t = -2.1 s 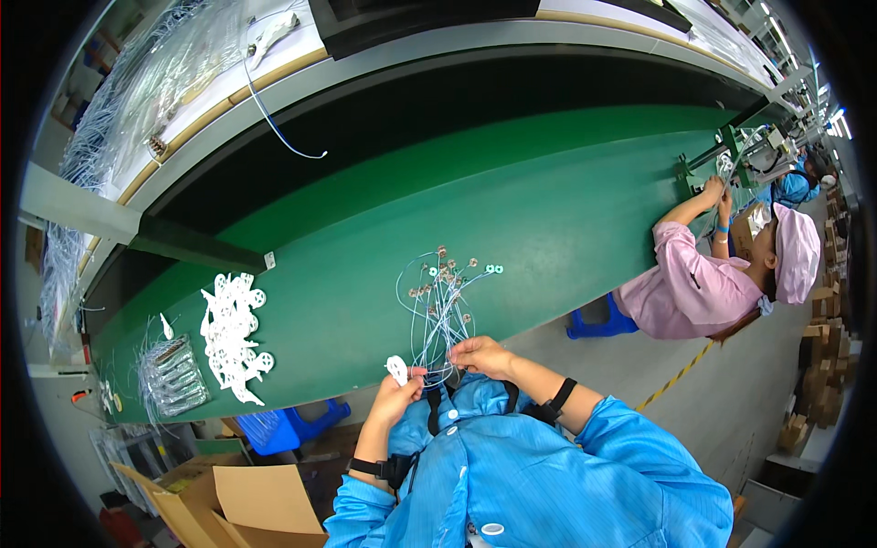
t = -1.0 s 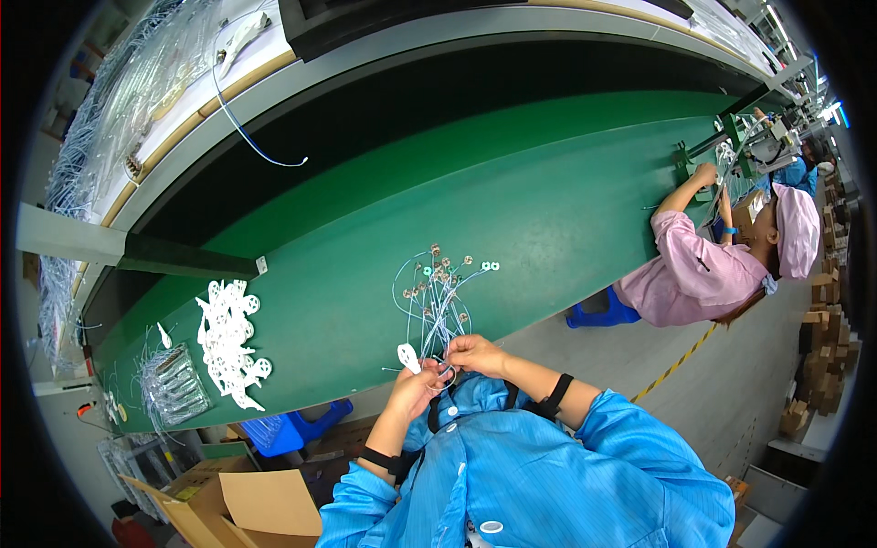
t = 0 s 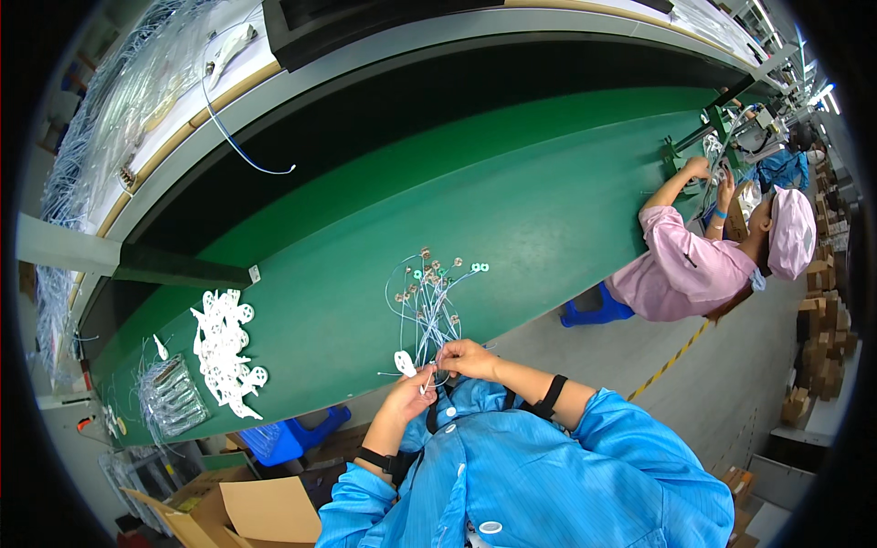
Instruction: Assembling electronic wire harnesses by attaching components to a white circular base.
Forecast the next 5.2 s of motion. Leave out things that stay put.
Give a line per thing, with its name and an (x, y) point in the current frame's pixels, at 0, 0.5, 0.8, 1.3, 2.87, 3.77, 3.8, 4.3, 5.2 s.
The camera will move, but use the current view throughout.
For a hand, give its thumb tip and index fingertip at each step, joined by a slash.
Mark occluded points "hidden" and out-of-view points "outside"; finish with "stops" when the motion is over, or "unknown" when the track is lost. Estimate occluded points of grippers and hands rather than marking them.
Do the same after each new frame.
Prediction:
white plastic circular base: (404, 363) (414, 364) (399, 375) (376, 392) (337, 357) (324, 369) (329, 371) (322, 374) (336, 372)
light blue wire with small circuit board: (436, 377) (444, 381) (442, 383) (411, 354) (431, 348) (372, 352) (368, 357) (363, 341) (359, 370)
left hand: (429, 366)/(431, 369) (439, 374)/(440, 375) (416, 387)/(415, 379) (397, 392)/(397, 395) (356, 366)/(333, 354) (333, 385)/(310, 364) (336, 385)/(314, 365) (328, 388)/(325, 371) (317, 387)/(334, 348)
right hand: (440, 365)/(438, 365) (443, 366)/(444, 366) (460, 357)/(460, 353) (405, 323)/(414, 320) (480, 315)/(477, 307) (415, 351)/(421, 344) (403, 363)/(408, 356) (439, 278)/(425, 267) (369, 385)/(363, 360)

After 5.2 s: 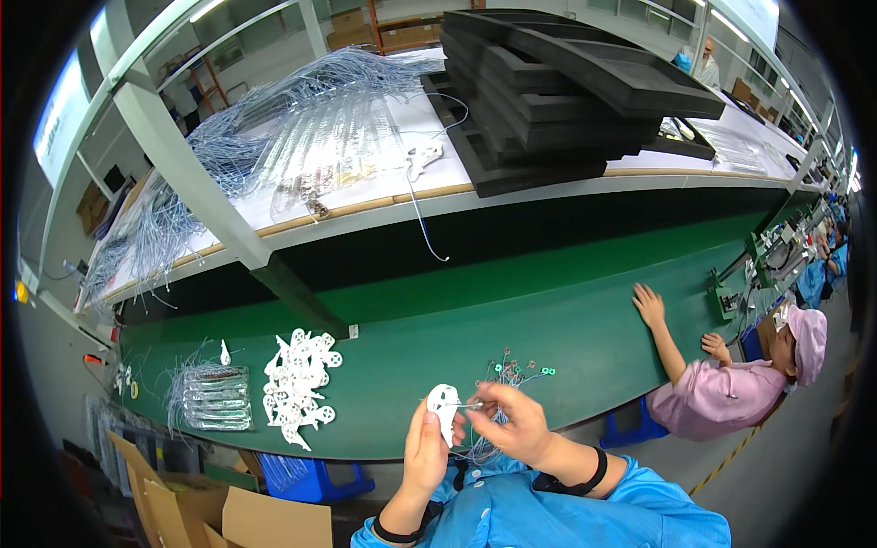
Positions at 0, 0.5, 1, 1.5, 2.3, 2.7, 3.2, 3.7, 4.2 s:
white plastic circular base: (443, 407) (445, 413) (451, 424) (454, 423) (452, 427) (453, 419) stops
left hand: (426, 412)/(443, 391) (435, 418)/(452, 396) (431, 418)/(460, 410) (427, 420)/(461, 412) (431, 419)/(459, 418) (424, 414)/(455, 411) (423, 419)/(456, 410) (426, 415)/(453, 401) (423, 406)/(450, 408)
right hand: (472, 416)/(477, 395) (462, 430)/(456, 407) (467, 432)/(459, 411) (474, 430)/(458, 414) (469, 429)/(457, 419) (458, 424)/(449, 408) (468, 423)/(454, 414) (467, 425)/(452, 413) (463, 419)/(449, 407)

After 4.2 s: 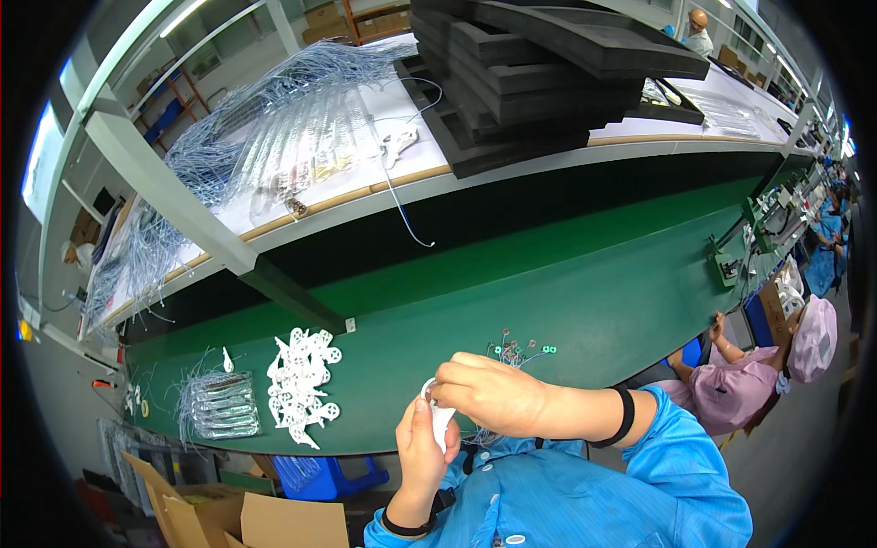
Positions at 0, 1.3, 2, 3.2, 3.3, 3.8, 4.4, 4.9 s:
white plastic circular base: (440, 412) (426, 285) (524, 237) stops
light blue wire with small circuit board: hidden (436, 341) (469, 239) stops
light blue wire with small circuit board: hidden hidden (479, 401) (492, 355) (490, 352) (446, 426) (450, 426) (465, 423)
left hand: (417, 398)/(445, 398) (329, 408)/(343, 395) (426, 427)/(431, 436) (460, 432)/(462, 435) (459, 425)/(467, 427) (398, 407)/(408, 408) (352, 414)/(343, 405) (343, 413)/(343, 407)
right hand: (459, 408)/(443, 398) (422, 302)/(422, 292) (486, 370)/(500, 374) (515, 296)/(522, 302) (512, 300)/(519, 307) (471, 375)/(466, 374) (442, 393)/(435, 401) (468, 402)/(460, 406)

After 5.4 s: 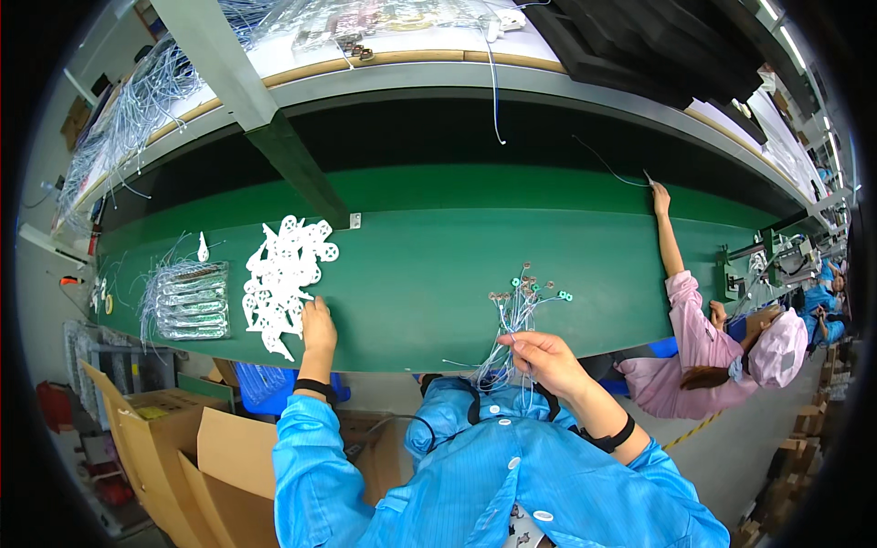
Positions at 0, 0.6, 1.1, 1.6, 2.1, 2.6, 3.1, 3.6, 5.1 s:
white plastic circular base: (308, 304) (388, 339) (450, 364) (478, 356) (422, 335) (434, 331) (450, 337) (463, 328) (478, 351)
light blue wire with small circuit board: (489, 362) (489, 345) (478, 378) (498, 360) (519, 354) (512, 303) (482, 329) (469, 330) hidden
left hand: (325, 318)/(322, 302) (390, 311)/(383, 312) (417, 345)/(443, 327) (464, 348)/(474, 324) (401, 323)/(423, 309) (412, 319)/(436, 305) (424, 321)/(451, 302) (439, 326)/(451, 292) (434, 330)/(481, 337)
right hand: (518, 345)/(501, 342) (500, 354)/(491, 353) (490, 382)/(481, 385) (489, 360)/(489, 360) (593, 291)/(586, 267) (584, 281)/(594, 262) (496, 338)/(495, 302) (494, 340)/(493, 308) (499, 352)/(483, 330)

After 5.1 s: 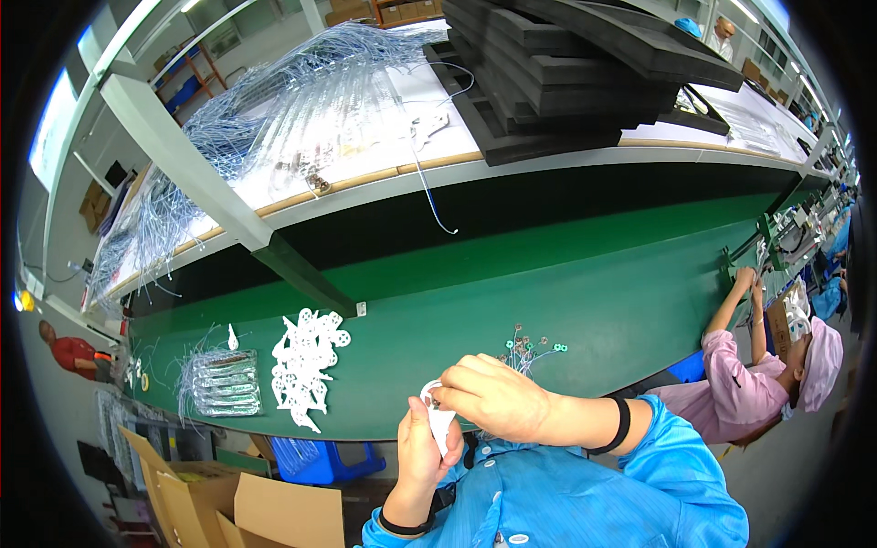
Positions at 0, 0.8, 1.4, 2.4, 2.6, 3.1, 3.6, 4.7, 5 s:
white plastic circular base: (438, 412) (435, 414) (436, 409) (438, 409) (437, 400) (441, 380) (484, 250) (593, 241) (593, 241)
light blue wire with small circuit board: hidden hidden hidden hidden hidden hidden (432, 289) (704, 249) (704, 249)
left hand: (406, 398)/(451, 400) (404, 400)/(446, 407) (414, 398)/(448, 409) (407, 391)/(451, 400) (410, 385)/(449, 397) (420, 366)/(455, 375) (382, 356)/(406, 355) (331, 364)/(318, 355) (324, 368)/(309, 363)
right hand: (459, 412)/(441, 396) (454, 422)/(443, 398) (452, 426)/(443, 404) (456, 406)/(438, 388) (456, 401)/(436, 384) (456, 386)/(442, 368) (493, 250)/(496, 246) (508, 377)/(514, 380) (511, 367)/(516, 370)

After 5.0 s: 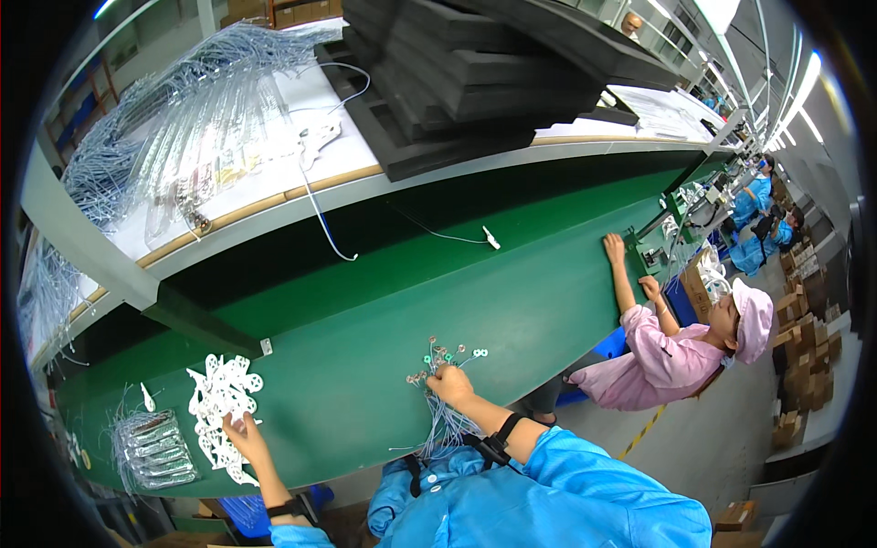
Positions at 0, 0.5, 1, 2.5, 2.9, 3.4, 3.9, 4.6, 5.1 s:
white plastic circular base: (238, 418) (353, 423) (382, 412) (384, 399) (378, 373) (378, 414) (395, 375) (365, 403) (401, 415)
light blue wire with small circuit board: (438, 400) (462, 341) (487, 391) (443, 461) (423, 486) (449, 399) (459, 408) (424, 429) (436, 412)
left hand: (244, 416)/(227, 413) (340, 435)/(343, 410) (340, 405)/(374, 383) (352, 381)/(390, 377) (349, 367)/(375, 358) (356, 385)/(393, 395) (361, 359)/(402, 357) (329, 373)/(374, 378) (351, 396)/(405, 390)
right hand: (433, 379)/(439, 380) (500, 309)/(505, 290) (536, 354)/(528, 343) (481, 420)/(469, 414) (410, 480)/(400, 463) (489, 371)/(478, 364) (492, 389)/(480, 384) (456, 417)/(445, 408) (447, 423)/(444, 430)

